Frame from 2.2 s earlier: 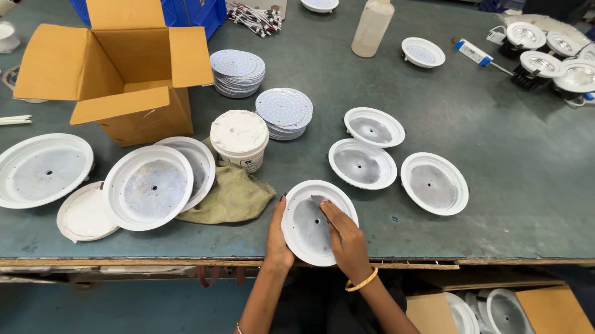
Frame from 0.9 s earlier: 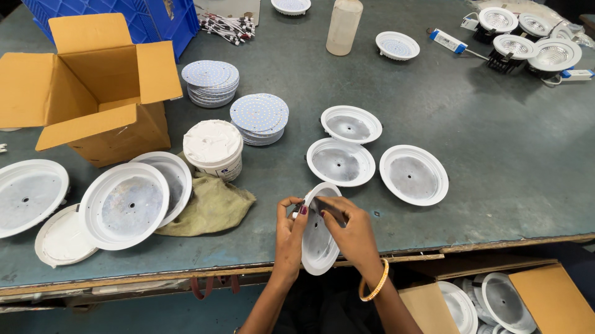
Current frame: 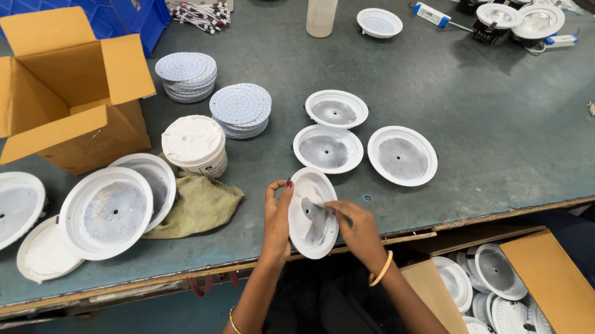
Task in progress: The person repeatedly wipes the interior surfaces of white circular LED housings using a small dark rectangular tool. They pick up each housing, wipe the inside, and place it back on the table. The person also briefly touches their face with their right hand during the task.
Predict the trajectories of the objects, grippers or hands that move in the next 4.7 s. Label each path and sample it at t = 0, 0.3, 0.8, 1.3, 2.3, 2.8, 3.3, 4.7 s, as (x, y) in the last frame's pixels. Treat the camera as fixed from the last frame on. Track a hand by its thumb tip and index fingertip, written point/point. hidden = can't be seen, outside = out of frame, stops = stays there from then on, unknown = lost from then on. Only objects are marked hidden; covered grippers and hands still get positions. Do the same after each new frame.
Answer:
small dark rectangular scraper: (325, 209) (320, 236) (331, 203) (333, 213) (327, 200) (336, 214) (305, 238) (323, 239)
white round LED housing: (312, 213) (316, 217) (317, 221) (318, 221) (319, 227) (319, 223) (320, 217) (324, 220)
left hand: (288, 187)/(288, 183) (295, 198)/(293, 189) (297, 205)/(294, 196) (296, 205)/(292, 198) (297, 221)/(290, 207) (294, 210)/(291, 199) (290, 198)/(290, 193) (304, 197)/(300, 190)
right hand: (337, 214)/(327, 201) (325, 245)/(321, 229) (331, 208)/(327, 195) (342, 220)/(336, 208) (323, 201)/(323, 203) (330, 216)/(324, 202) (318, 257)/(299, 242) (337, 248)/(321, 234)

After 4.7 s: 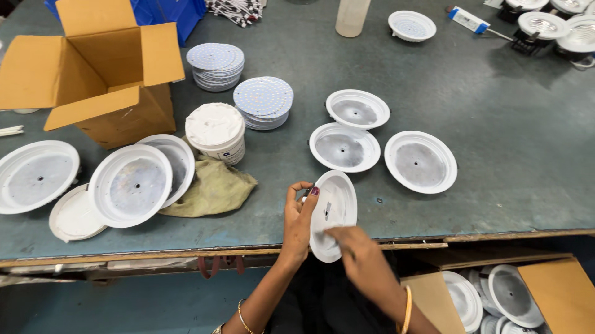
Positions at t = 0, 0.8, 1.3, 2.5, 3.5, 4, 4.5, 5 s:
small dark rectangular scraper: (330, 236) (377, 213) (377, 220) (412, 194) (236, 115) (194, 90) (254, 126) (322, 167)
white round LED housing: (332, 215) (355, 205) stops
round LED circuit board: (263, 96) (263, 96) (263, 96) (310, 74) (264, 197) (239, 187) (266, 189) (297, 191)
left hand: (315, 193)/(312, 185) (319, 174)/(326, 177) (316, 151)/(295, 135) (330, 92)/(284, 55) (235, 199)/(264, 177) (202, 198)/(234, 175) unknown
right hand: (343, 247)/(328, 230) (378, 210)/(376, 198) (380, 219)/(382, 211) (411, 192)/(411, 185) (236, 118)/(233, 112) (203, 91)/(202, 78) unknown

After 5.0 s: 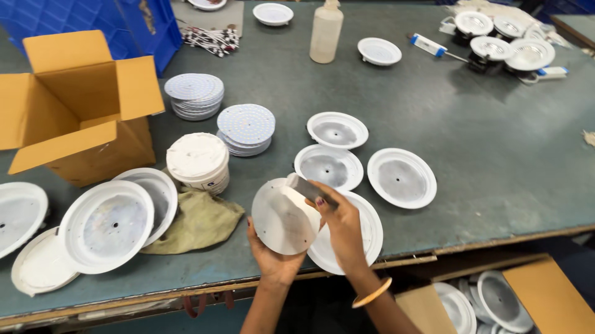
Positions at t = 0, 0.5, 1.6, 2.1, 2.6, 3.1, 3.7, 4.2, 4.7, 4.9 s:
small dark rectangular scraper: (309, 190) (298, 218) (315, 257) (323, 219) (321, 245) (312, 210) (297, 202) (303, 214) (309, 243) (293, 210)
round LED circuit board: (285, 216) (291, 223) (305, 227) (305, 228) (301, 218) (292, 217) (296, 220) (296, 221) (287, 219) (291, 222)
left hand: (248, 220)/(278, 198) (262, 231)/(294, 204) (284, 219)/(307, 204) (274, 218)/(305, 205) (298, 229)/(287, 187) (278, 230)/(282, 189) (273, 222)/(295, 202) (261, 214)/(294, 199) (257, 216)/(288, 198) (261, 217)/(291, 202)
right hand: (315, 199)/(308, 182) (312, 248)/(301, 221) (313, 256)/(305, 237) (331, 228)/(321, 212) (312, 246)/(307, 234) (306, 212)/(301, 199) (304, 215)/(295, 197) (325, 229)/(309, 213) (311, 246)/(297, 227) (303, 225)/(293, 204)

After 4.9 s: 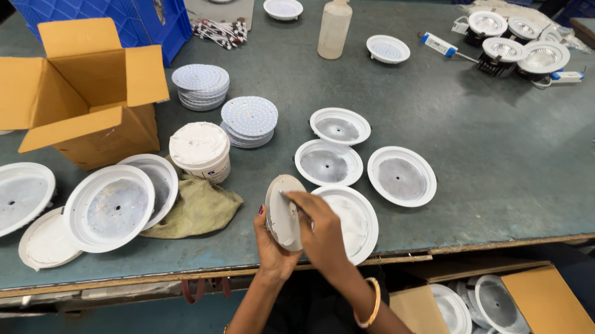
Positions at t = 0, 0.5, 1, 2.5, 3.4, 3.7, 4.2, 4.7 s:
small dark rectangular scraper: (291, 202) (295, 239) (440, 246) (545, 330) (268, 150) (221, 139) (218, 134) (224, 132)
white round LED housing: (342, 225) (342, 225) (335, 225) (531, 145) stops
white round LED housing: (402, 176) (402, 176) (402, 176) (386, 179) (295, 227) (282, 207) (287, 210) (287, 214)
round LED circuit board: (286, 212) (285, 200) (340, 224) (532, 145) stops
left hand: (260, 208)/(291, 195) (249, 195)/(287, 180) (347, 253)/(347, 209) (410, 168)/(402, 147) (269, 221)/(266, 205) (258, 206)/(251, 191) (264, 199)/(263, 190) (266, 202)/(271, 186)
right hand: (300, 217)/(291, 196) (313, 262)/(305, 236) (447, 256)/(444, 241) outside/(560, 323) (277, 152)/(269, 146) (225, 139)/(215, 138) (219, 138)/(212, 133) (218, 132)/(219, 123)

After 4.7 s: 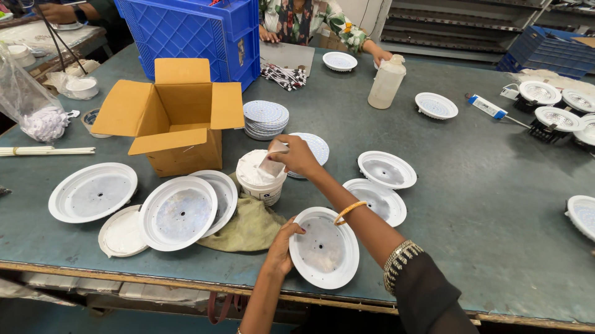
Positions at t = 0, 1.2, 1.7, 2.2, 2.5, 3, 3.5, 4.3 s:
small dark rectangular scraper: (274, 160) (328, 246) (356, 238) (352, 244) (335, 268) (342, 258) (340, 295) (349, 255)
white round LED housing: (324, 247) (324, 251) (337, 252) (346, 255) (347, 252) (341, 251) (348, 257) (340, 259)
left hand: (302, 232)/(308, 217) (302, 238)/(305, 219) (326, 237)/(326, 217) (341, 242)/(342, 220) (338, 235)/(342, 218) (330, 229)/(331, 214) (337, 244)/(333, 224) (324, 250)/(319, 228)
right hand: (269, 159)/(272, 152) (339, 274)/(329, 250) (356, 238)/(356, 234) (349, 246)/(347, 231) (339, 278)/(332, 257) (360, 274)/(348, 259) (336, 296)/(335, 280) (351, 267)/(348, 255)

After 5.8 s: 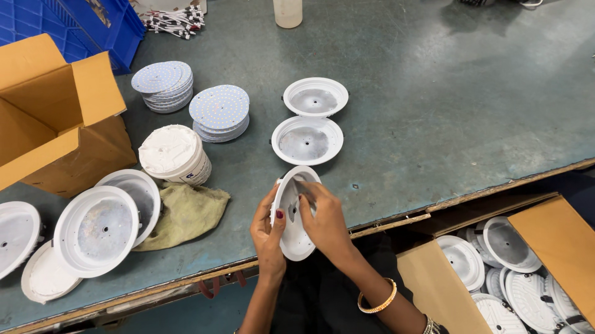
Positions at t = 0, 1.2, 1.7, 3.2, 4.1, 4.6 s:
small dark rectangular scraper: (305, 190) (320, 197) (306, 221) (351, 189) (355, 183) (199, 134)
white round LED housing: (297, 212) (299, 210) (300, 211) (303, 197) stops
round LED circuit board: (219, 106) (219, 106) (219, 106) (229, 107) (254, 74) (204, 224)
left hand: (282, 209)/(277, 185) (280, 199)/(280, 180) (278, 202)/(278, 183) (267, 95)/(234, 83) (288, 73)/(246, 55) (169, 231)/(207, 189)
right hand: (302, 199)/(299, 185) (321, 206)/(314, 191) (306, 230)/(295, 216) (349, 193)/(346, 182) (352, 183)/(351, 172) (206, 133)/(196, 129)

